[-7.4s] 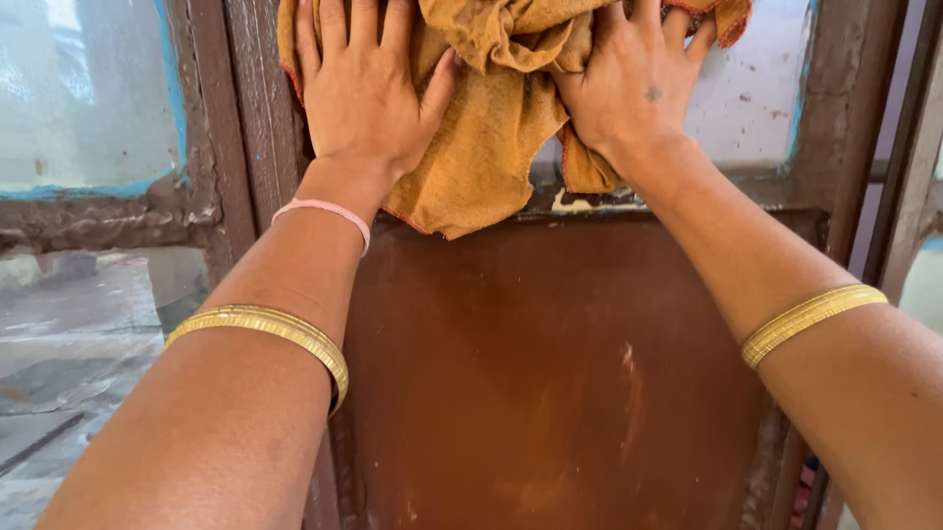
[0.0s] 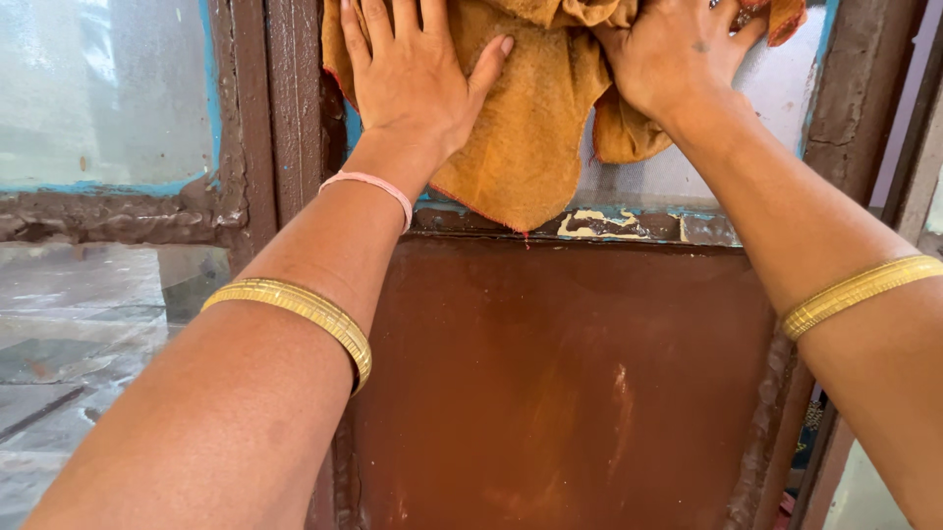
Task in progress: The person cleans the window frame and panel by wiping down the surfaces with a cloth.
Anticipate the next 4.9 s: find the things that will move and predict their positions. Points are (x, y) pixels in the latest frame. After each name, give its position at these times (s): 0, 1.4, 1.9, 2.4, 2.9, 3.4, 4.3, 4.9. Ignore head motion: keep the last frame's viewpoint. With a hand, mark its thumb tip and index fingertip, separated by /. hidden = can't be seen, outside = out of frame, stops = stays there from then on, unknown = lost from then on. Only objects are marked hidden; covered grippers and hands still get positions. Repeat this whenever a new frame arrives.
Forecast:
orange cleaning cloth: (533, 77) (569, 139) (540, 111) (512, 84) (458, 174) (459, 300) (522, 389) (506, 514)
left hand: (504, 35)/outside (531, 150)/(455, 92) unknown
right hand: (594, 25)/outside (629, 116)/(665, 54) unknown

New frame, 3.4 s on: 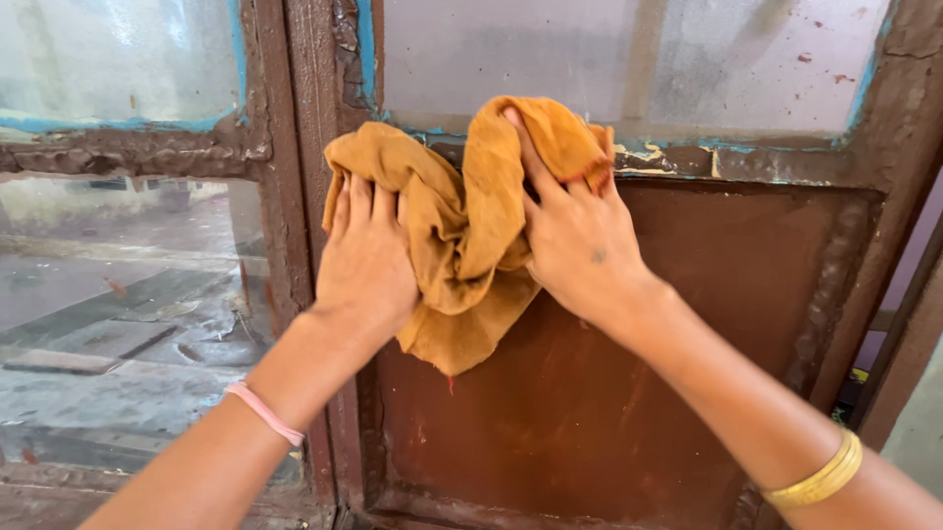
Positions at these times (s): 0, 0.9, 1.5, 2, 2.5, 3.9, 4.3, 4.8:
orange cleaning cloth: (464, 228) (529, 322) (512, 440) (584, 430) (537, 296) (530, 23) (511, 80) outside
left hand: (424, 252)/(411, 169) (499, 326)/(488, 261) (485, 474)/(444, 396) (556, 456)/(507, 384) (514, 320)/(472, 255) (507, 20)/outside (500, 101)/(453, 9) outside
right hand: (530, 240)/(503, 162) (578, 360)/(597, 283) (553, 461)/(570, 396) (632, 434)/(667, 369) (562, 303)/(603, 252) outside (540, 68)/outside outside

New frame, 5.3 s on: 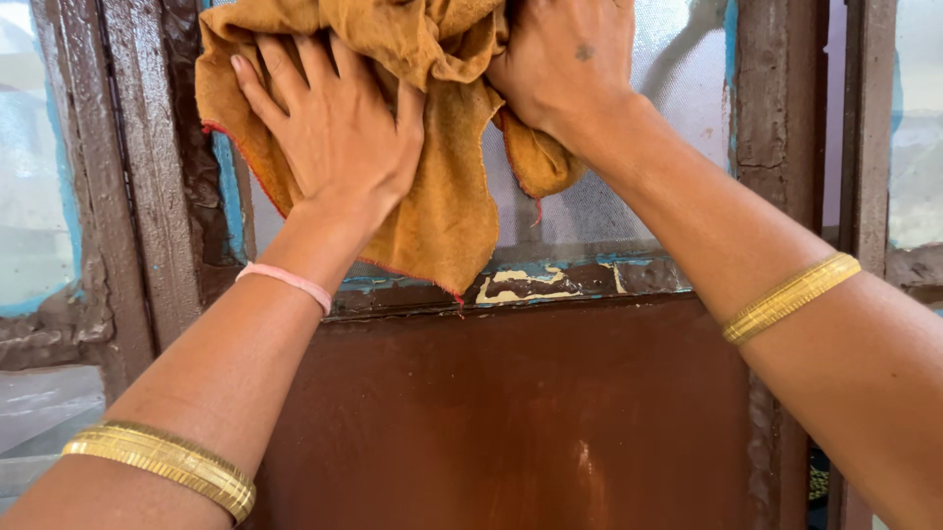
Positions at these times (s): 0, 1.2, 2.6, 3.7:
orange cleaning cloth: (420, 96) (379, 129) (409, 239) (551, 259)
left hand: (418, 85)/(334, 37) (349, 146)/(289, 112) (396, 236)/(302, 186) (532, 240)/(443, 180)
right hand: (471, 28)/(507, 12) (396, 85)/(449, 15) (433, 237)/(465, 157) (572, 270)/(660, 224)

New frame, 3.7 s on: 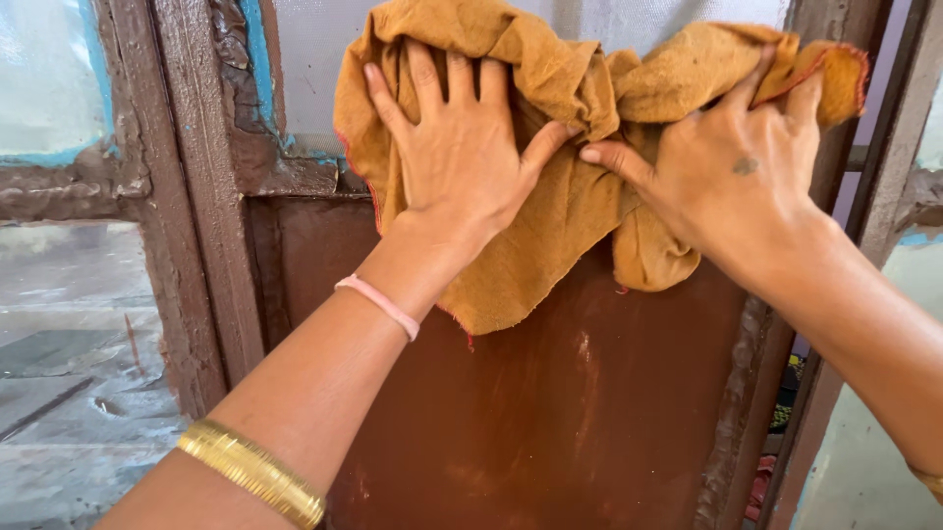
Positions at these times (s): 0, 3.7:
orange cleaning cloth: (582, 147) (394, 20)
left hand: (568, 122)/(484, 54) outside
right hand: (601, 159)/(691, 123) outside

